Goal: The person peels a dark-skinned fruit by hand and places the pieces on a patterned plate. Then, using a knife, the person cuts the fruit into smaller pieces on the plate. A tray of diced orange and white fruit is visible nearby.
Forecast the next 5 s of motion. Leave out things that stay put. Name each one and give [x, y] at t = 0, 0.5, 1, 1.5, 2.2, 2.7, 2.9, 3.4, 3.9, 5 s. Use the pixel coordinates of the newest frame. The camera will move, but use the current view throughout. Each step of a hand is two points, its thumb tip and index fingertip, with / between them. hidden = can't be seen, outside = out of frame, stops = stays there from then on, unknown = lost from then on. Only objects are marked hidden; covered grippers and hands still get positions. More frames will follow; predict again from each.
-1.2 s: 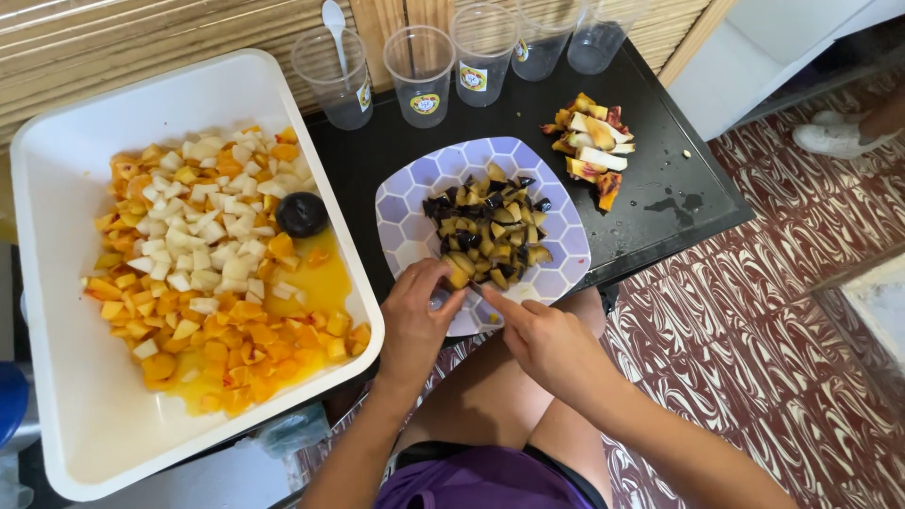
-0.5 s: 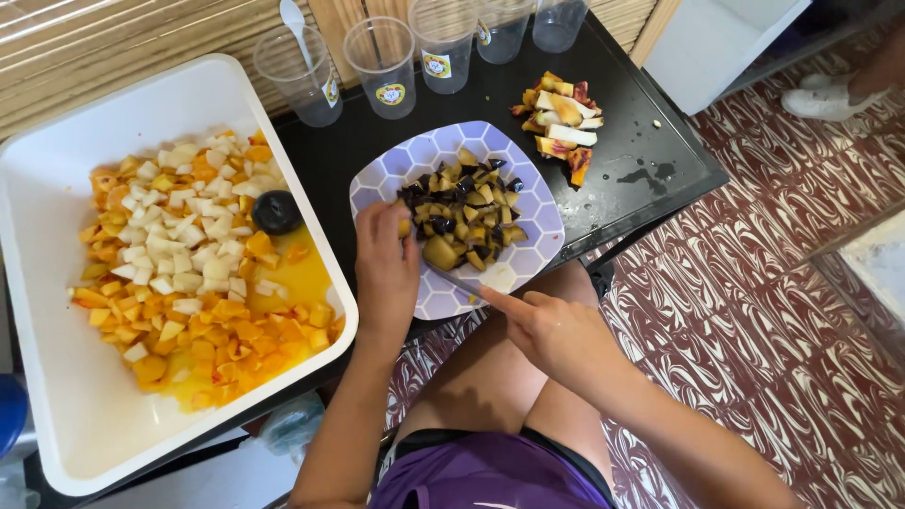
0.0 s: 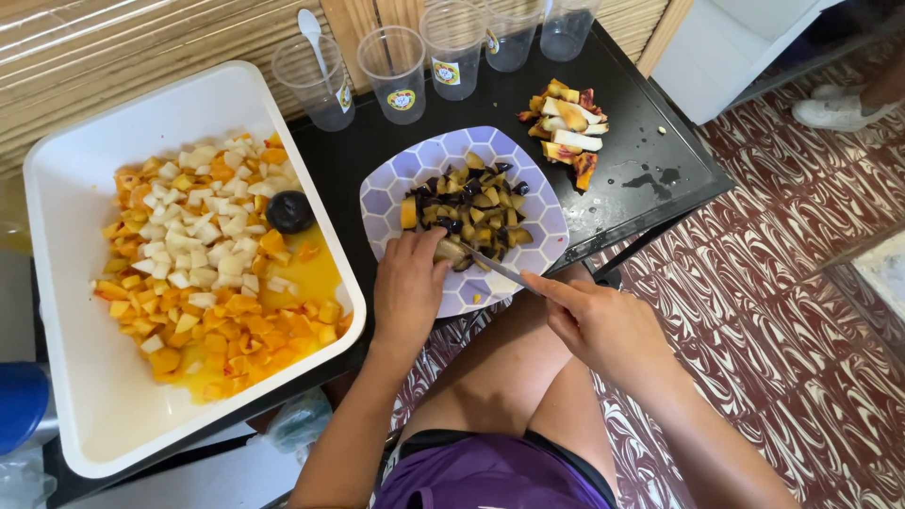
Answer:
small kitchen knife: [498, 267] [473, 260] [445, 260] [491, 281] [460, 267] [465, 271] [487, 257] [459, 256] [435, 251] [455, 274]
dark-skinned plum chunk: [450, 252] [436, 261] [436, 253] [437, 258] [438, 258] [427, 253] [438, 255] hidden hidden hidden
yellow plum slice: [409, 212] [409, 212] [409, 212] [409, 212] [409, 212] [409, 212] [409, 212] [411, 225] [417, 240] hidden
left hand: [447, 264]/[443, 233] [438, 274]/[434, 259] [440, 267]/[437, 262] [422, 263]/[434, 240] [448, 273]/[435, 259] [436, 255]/[426, 244] [423, 238]/[423, 232] [425, 237]/[415, 227] [428, 263]/[412, 242] [412, 230]/[414, 218]
right hand: [554, 307]/[528, 282] [526, 307]/[501, 279] [486, 303]/[461, 274] [553, 326]/[521, 288] [512, 315]/[485, 285] [521, 315]/[491, 283] [541, 309]/[516, 278] [506, 295]/[483, 269] [476, 288]/[448, 256] [508, 314]/[485, 287]

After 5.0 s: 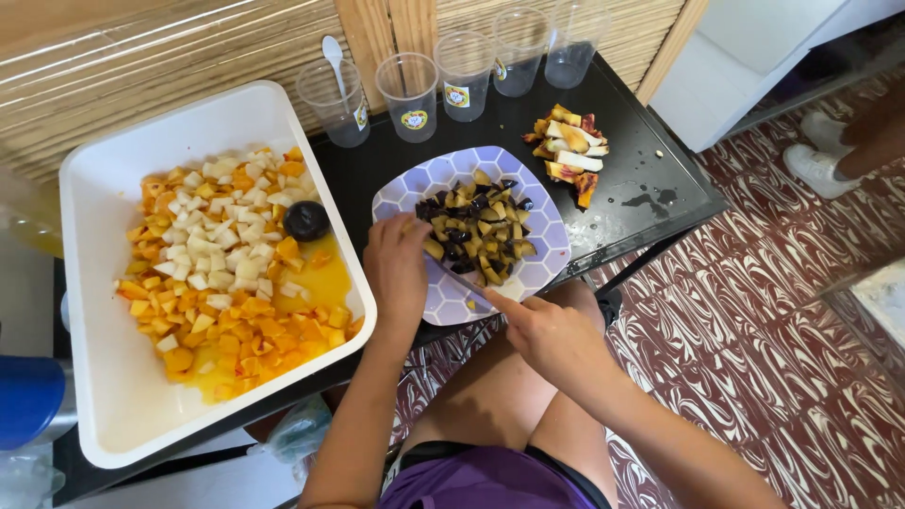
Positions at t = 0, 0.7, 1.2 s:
left hand: [422, 241]/[425, 230] [436, 270]/[437, 262] [413, 249]/[421, 222]
right hand: [514, 323]/[491, 297] [491, 316]/[472, 286] [511, 324]/[486, 297]

